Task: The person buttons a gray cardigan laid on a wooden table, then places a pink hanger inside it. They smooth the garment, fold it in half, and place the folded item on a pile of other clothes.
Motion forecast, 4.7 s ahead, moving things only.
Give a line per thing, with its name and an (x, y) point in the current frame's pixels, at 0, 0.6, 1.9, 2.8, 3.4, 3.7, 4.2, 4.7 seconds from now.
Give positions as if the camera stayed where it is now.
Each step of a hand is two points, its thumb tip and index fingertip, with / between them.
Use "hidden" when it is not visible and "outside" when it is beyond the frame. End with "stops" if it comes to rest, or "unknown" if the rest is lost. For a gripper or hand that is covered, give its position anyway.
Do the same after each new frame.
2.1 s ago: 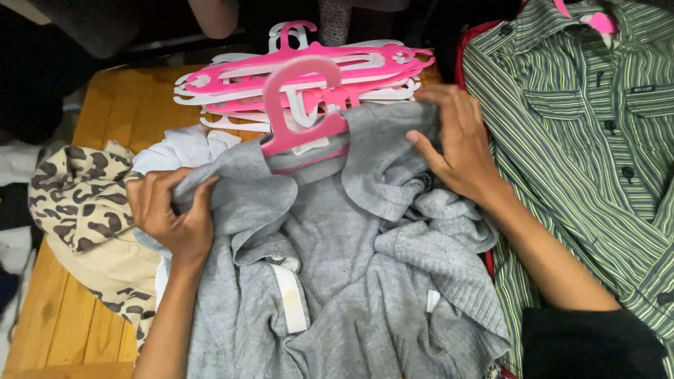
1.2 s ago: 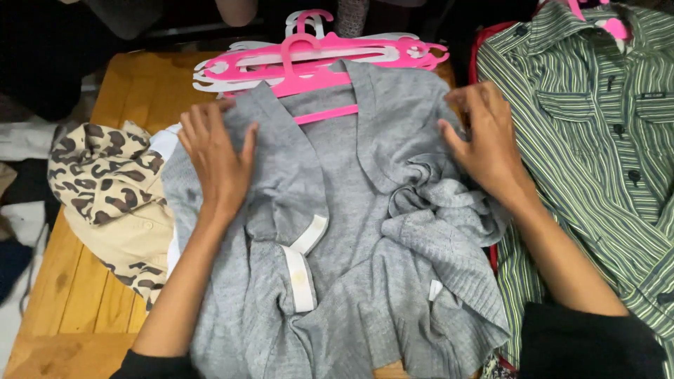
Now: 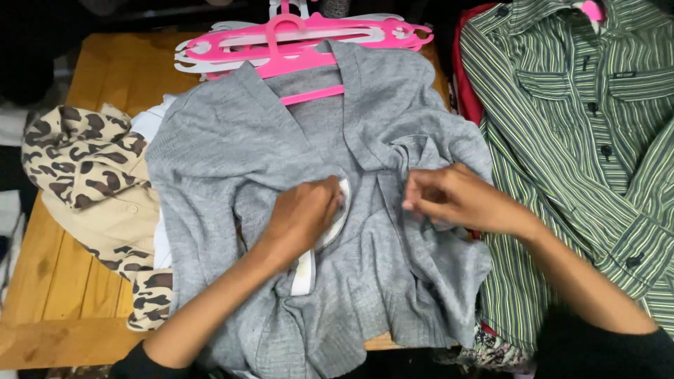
gray cardigan: (321, 200) (322, 194) (321, 189) (321, 186) (320, 185) (320, 186) (320, 187) (322, 180)
left hand: (338, 198)/(330, 203) (344, 194)/(341, 180) (348, 189)/(346, 180) (344, 189)/(341, 182) (351, 191)/(341, 188) (343, 190)/(337, 192) (344, 196)/(337, 193) (349, 199)/(347, 182)
right hand: (411, 208)/(411, 205) (388, 151)/(392, 128) (358, 178)/(362, 172) (355, 194)/(353, 185) (351, 198)/(352, 191) (352, 199)/(352, 192) (355, 198)/(357, 191) (379, 147)/(372, 143)

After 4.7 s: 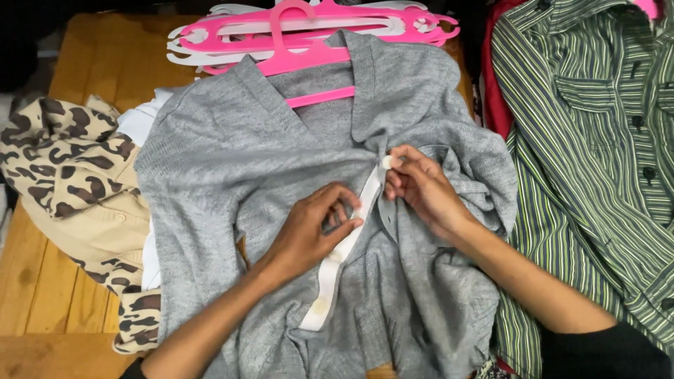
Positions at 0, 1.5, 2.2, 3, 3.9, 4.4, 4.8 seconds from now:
left hand: (358, 222)/(357, 203) (367, 201)/(365, 197) (360, 201)/(360, 199) (360, 196)/(360, 194) (351, 203)/(357, 194) (359, 199)/(352, 200) (355, 195)/(347, 195)
right hand: (393, 162)/(386, 156) (393, 194)/(397, 188) (374, 207)/(381, 197) (382, 200)/(373, 194) (366, 211)/(371, 194) (368, 211)/(377, 191) (372, 202)/(370, 197)

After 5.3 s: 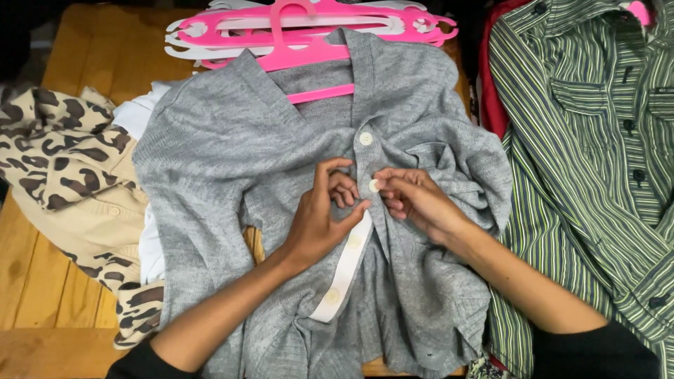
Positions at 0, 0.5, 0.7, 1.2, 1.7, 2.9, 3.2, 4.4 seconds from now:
left hand: (365, 205)/(348, 166) (360, 212)/(358, 193) (360, 214)/(360, 197) (359, 215)/(358, 208) (361, 211)/(356, 211) (359, 205)/(357, 205) (365, 205)/(357, 209) (360, 194)/(362, 177)
right hand: (382, 183)/(375, 183) (390, 164)/(383, 156) (379, 199)/(385, 157) (380, 221)/(395, 215) (383, 199)/(377, 180) (369, 212)/(373, 185) (368, 214)/(369, 188) (404, 156)/(416, 141)

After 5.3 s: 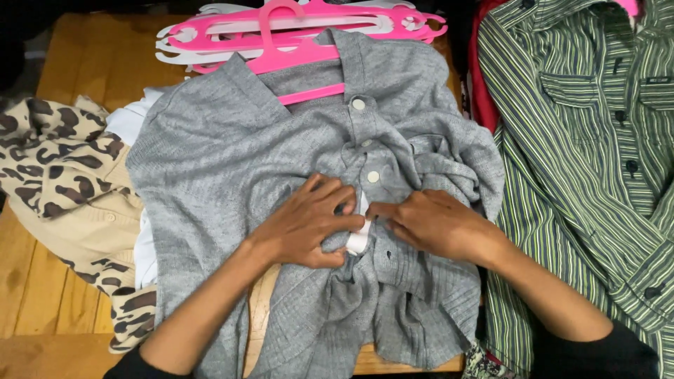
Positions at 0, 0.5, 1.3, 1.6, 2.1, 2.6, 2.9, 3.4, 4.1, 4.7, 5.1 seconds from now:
left hand: (343, 253)/(360, 234) (324, 216)/(348, 217) (371, 231)/(367, 227) (369, 221)/(369, 218) (362, 224)/(364, 223) (362, 222)/(357, 212) (363, 223)/(357, 211) (355, 221)/(360, 208) (356, 226)/(353, 194) (349, 218)/(346, 189) (346, 206)/(343, 187)
right hand: (394, 227)/(381, 230) (389, 200)/(405, 201) (393, 224)/(393, 218) (387, 222)/(386, 221) (382, 222)/(375, 226) (365, 230)/(372, 231) (364, 233)/(371, 232) (362, 231)/(370, 229) (362, 237)/(373, 234) (362, 229)/(371, 225) (369, 199)/(365, 208)

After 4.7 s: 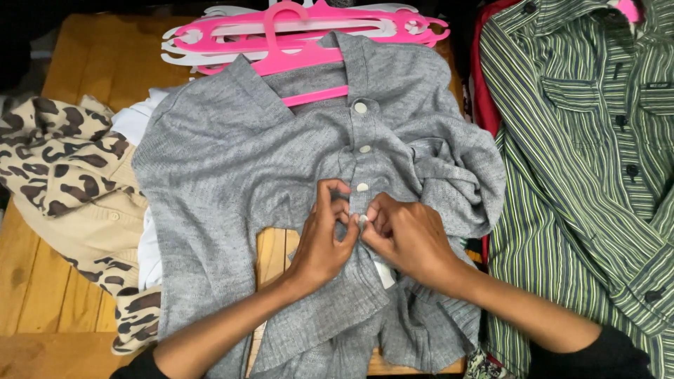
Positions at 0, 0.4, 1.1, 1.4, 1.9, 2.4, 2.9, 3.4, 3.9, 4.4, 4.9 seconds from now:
left hand: (353, 220)/(350, 191) (349, 208)/(347, 189) (378, 243)/(362, 209) (372, 248)/(376, 228) (352, 229)/(362, 211) (357, 229)/(353, 216) (362, 227)/(363, 209) (360, 234)/(360, 209) (346, 209)/(351, 209) (361, 210)/(360, 213) (364, 220)/(364, 225)
right hand: (365, 231)/(374, 227) (372, 201)/(368, 210) (375, 189)/(370, 192) (395, 159)/(388, 161) (378, 185)/(381, 170) (384, 225)/(370, 227) (397, 214)/(384, 201) (399, 216)/(381, 210) (384, 212)/(375, 208) (378, 207)/(373, 207) (374, 211)/(378, 207)

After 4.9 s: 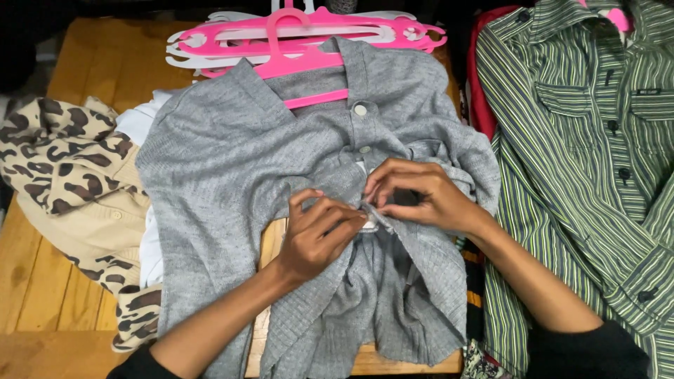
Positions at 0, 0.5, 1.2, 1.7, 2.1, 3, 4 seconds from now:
gray cardigan: (320, 189) (321, 189) (321, 190) (321, 190) (322, 191) (322, 195) (341, 273)
left hand: (363, 220)/(363, 225) (364, 243)/(362, 249) (368, 252)/(367, 250) (366, 257)/(361, 257) (369, 246)/(357, 256) (360, 231)/(357, 219) outside
right hand: (374, 211)/(377, 207) (375, 226)/(371, 226) (375, 240)/(373, 244) (374, 236)/(368, 238) (375, 232)/(371, 231) (385, 203)/(385, 193) outside/(425, 350)

